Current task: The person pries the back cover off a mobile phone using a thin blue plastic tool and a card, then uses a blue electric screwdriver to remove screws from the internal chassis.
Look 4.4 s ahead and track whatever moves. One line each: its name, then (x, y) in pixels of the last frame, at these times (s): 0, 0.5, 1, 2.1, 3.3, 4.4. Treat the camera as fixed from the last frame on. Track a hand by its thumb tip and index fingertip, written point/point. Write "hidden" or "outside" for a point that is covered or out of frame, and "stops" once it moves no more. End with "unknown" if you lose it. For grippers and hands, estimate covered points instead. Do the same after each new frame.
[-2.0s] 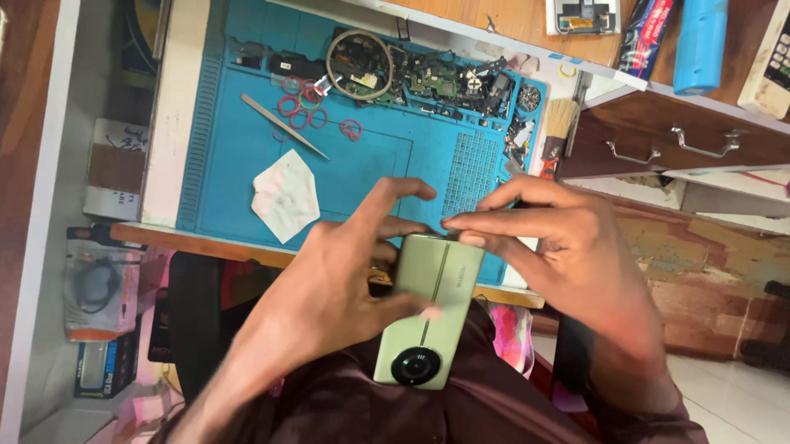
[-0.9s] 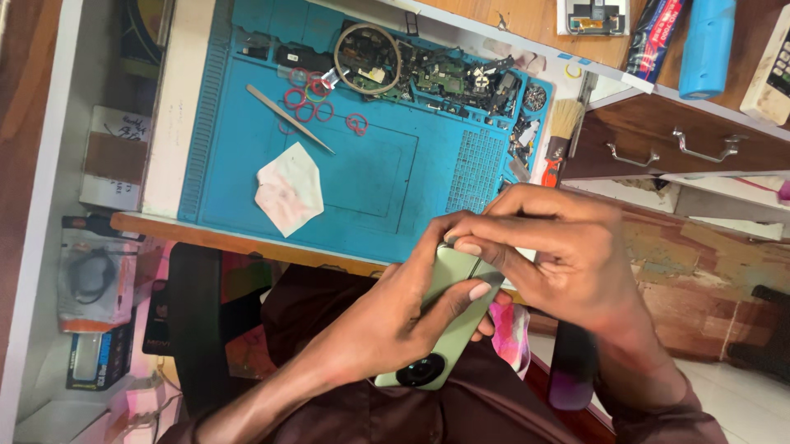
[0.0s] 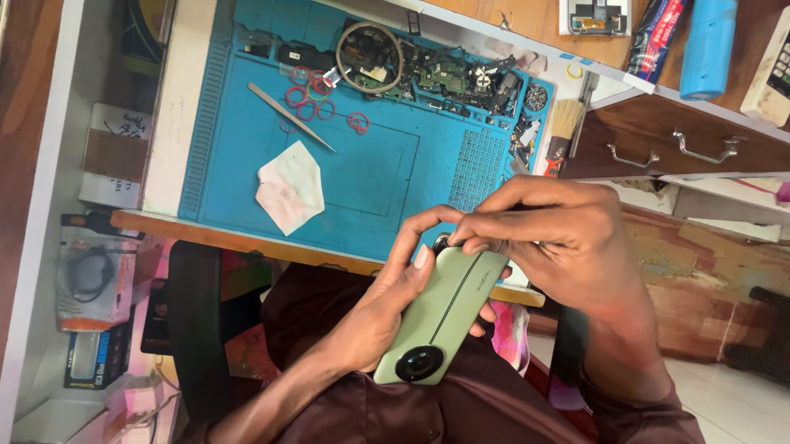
light green smartphone: (442, 313) (434, 322) (429, 330) (432, 322) (432, 313) (419, 307)
small thin pry tool: hidden hidden hidden hidden (473, 246) (448, 239)
left hand: (422, 247)/(457, 217) (431, 252)/(464, 237) (425, 252)/(467, 253) (437, 268)/(447, 237) (409, 251)/(429, 252) (450, 286)/(429, 238)
right hand: (476, 235)/(462, 221) (497, 272)/(474, 247) (515, 280)/(476, 260) (519, 256)/(477, 245) (507, 244)/(486, 225) (472, 250)/(459, 225)

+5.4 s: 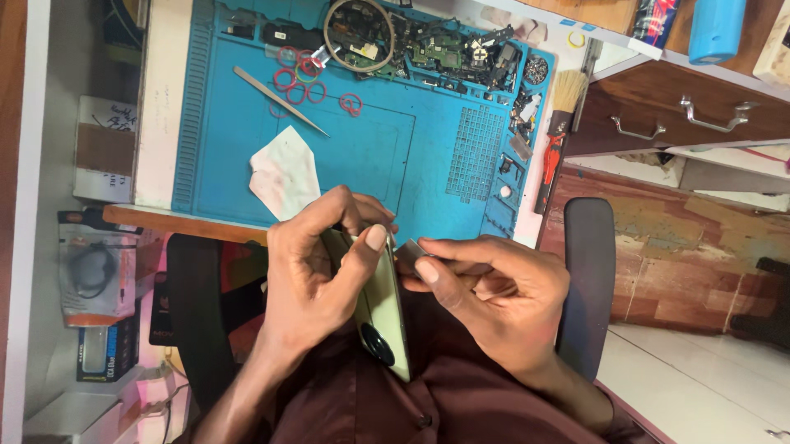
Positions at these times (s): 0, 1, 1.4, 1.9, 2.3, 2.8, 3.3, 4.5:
light green smartphone: (379, 300) (381, 303) (382, 305) (386, 307) (386, 307) (394, 309) (393, 312) (335, 234)
left hand: (378, 231)/(358, 245) (385, 226)/(349, 247) (386, 228)/(348, 240) (392, 231)/(356, 244) (406, 240)/(383, 234) (410, 241)/(414, 204) (408, 248)/(406, 209) (322, 192)/(328, 162)
right hand: (432, 270)/(429, 245) (420, 279)/(426, 267) (423, 275)/(423, 264) (431, 271)/(430, 260) (441, 265)/(435, 256) (443, 260)/(440, 258) (437, 264)/(431, 264) (444, 163)/(452, 156)

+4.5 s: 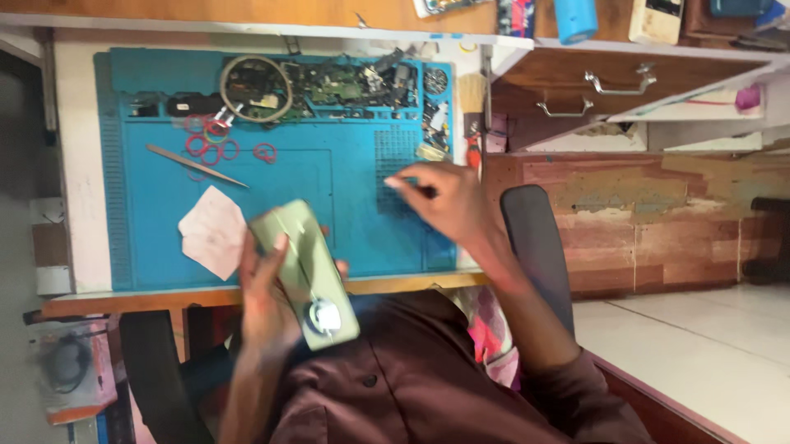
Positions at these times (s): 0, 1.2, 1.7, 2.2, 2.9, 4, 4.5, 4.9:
light green smartphone: (304, 274) (311, 251) (321, 265) (325, 262) (321, 259) (318, 242) stops
left hand: (280, 238)/(285, 210) (282, 218)/(290, 200) (301, 225)/(306, 207) (296, 223)/(306, 202) (290, 220)/(306, 199) (286, 209)/(296, 188) stops
right hand: (393, 184)/(400, 176) (396, 300)/(397, 264) (402, 315)/(399, 276) (397, 297)/(401, 269) (400, 304)/(398, 271) (518, 212)/(529, 219) (503, 204)/(512, 208) (510, 210)/(510, 213)

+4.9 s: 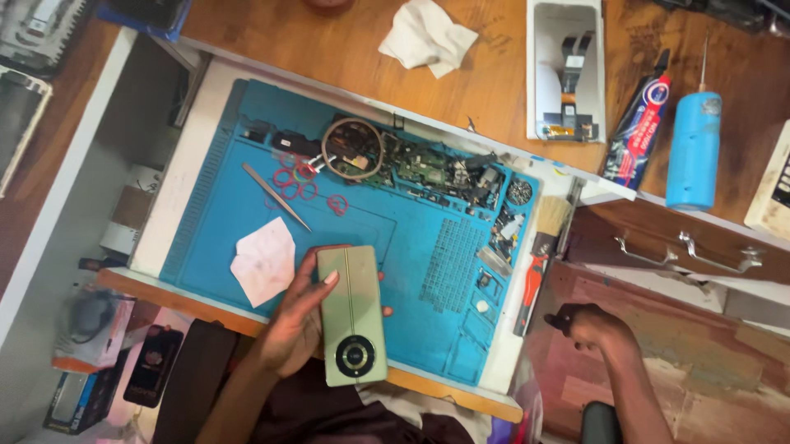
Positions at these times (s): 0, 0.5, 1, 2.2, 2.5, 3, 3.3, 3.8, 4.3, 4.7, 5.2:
light green smartphone: (352, 314) (357, 312) (354, 313) (350, 313) (348, 311) (339, 316) (339, 316) (340, 318) (347, 312) (340, 306) (330, 330)
left hand: (334, 272)/(349, 248) (339, 271)/(356, 250) (337, 273)/(354, 248) (331, 266)/(351, 248) (328, 266)/(350, 248) (319, 271)/(341, 249) (315, 270)/(341, 248) (316, 272)/(344, 250) (326, 268)/(351, 248) (318, 263)/(339, 242) (301, 283)/(336, 265)
right hand: (556, 321)/(555, 322) (567, 322)/(571, 321) (581, 326)/(549, 311) (558, 323)/(546, 308) (561, 329)/(542, 312) (545, 309)/(546, 303) (552, 316)/(549, 303) (556, 309)/(551, 296) (568, 312)/(554, 300) (551, 313)/(559, 299) (509, 305)/(495, 292)

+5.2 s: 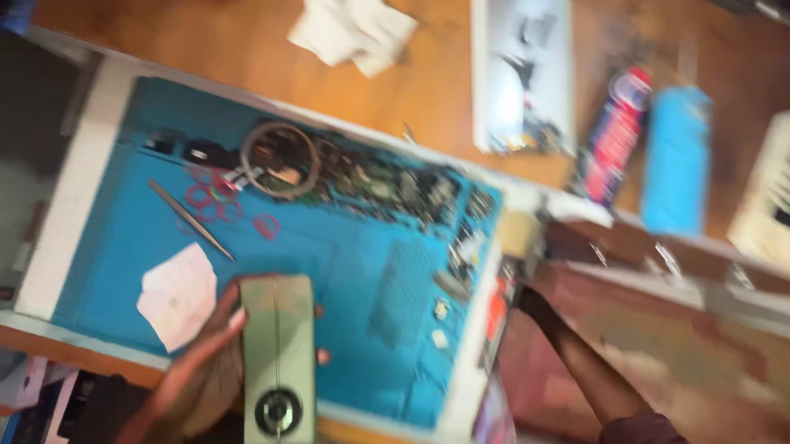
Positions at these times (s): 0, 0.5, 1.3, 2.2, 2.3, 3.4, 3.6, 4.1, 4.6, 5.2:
light green smartphone: (279, 360) (262, 344) (236, 306) (199, 321) (193, 323) outside outside outside outside outside
dark blue printed card: hidden hidden hidden (438, 214) (433, 226) (441, 416) (457, 388) (465, 397) (462, 401) (451, 416)
left hand: (240, 311)/(285, 283) (215, 325)/(254, 288) (171, 300)/(209, 263) (149, 278)/(206, 253) (145, 285)/(191, 256) outside/(371, 388) outside/(363, 377) outside/(366, 419) outside/(364, 400) outside/(356, 372)
right hand: (487, 290)/(473, 277) (409, 255)/(403, 249) (386, 223)/(383, 220) (422, 218)/(420, 218) (425, 215)/(423, 216) (418, 401)/(422, 352) (438, 374)/(441, 327) (444, 377)/(436, 332) (449, 385)/(450, 334) (423, 403)/(421, 357)

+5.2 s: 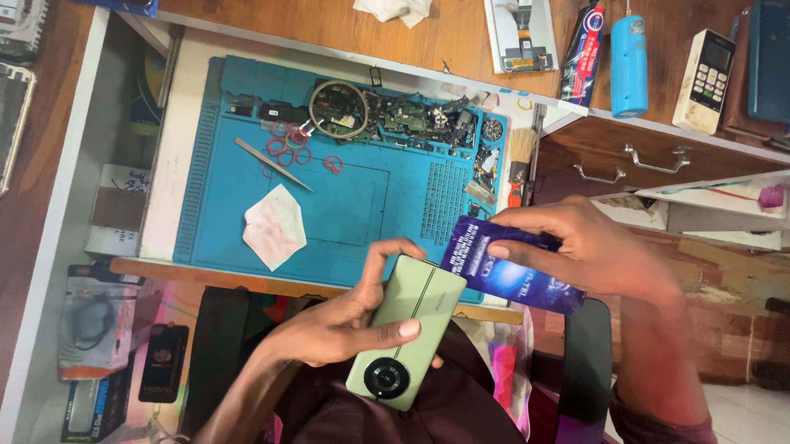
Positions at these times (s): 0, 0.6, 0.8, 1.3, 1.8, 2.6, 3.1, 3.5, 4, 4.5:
light green smartphone: (406, 332) (430, 335) (430, 336) (441, 333) (380, 249) (389, 276) (390, 279) (392, 283) (380, 279) (368, 266)
dark blue printed card: (512, 265) (469, 270) (473, 264) (457, 267) (462, 271) (462, 287) (458, 297) (464, 292) (456, 311) (443, 326)
left hand: (418, 325)/(425, 256) (402, 260)/(485, 312) (401, 258)/(479, 313) (403, 258)/(474, 306) (307, 239)/(348, 187) (323, 213)/(378, 200) (325, 221)/(362, 206) (325, 235)/(353, 229) (324, 205)/(352, 179) (282, 206)/(328, 189)
right hand: (491, 255)/(478, 232) (452, 273)/(451, 257) (446, 269)/(447, 259) (449, 286)/(434, 264) (445, 250)/(437, 239) (452, 241)/(445, 242) (441, 256)/(442, 256) (449, 255)/(458, 256) (430, 282)/(429, 248) (441, 273)/(438, 252)

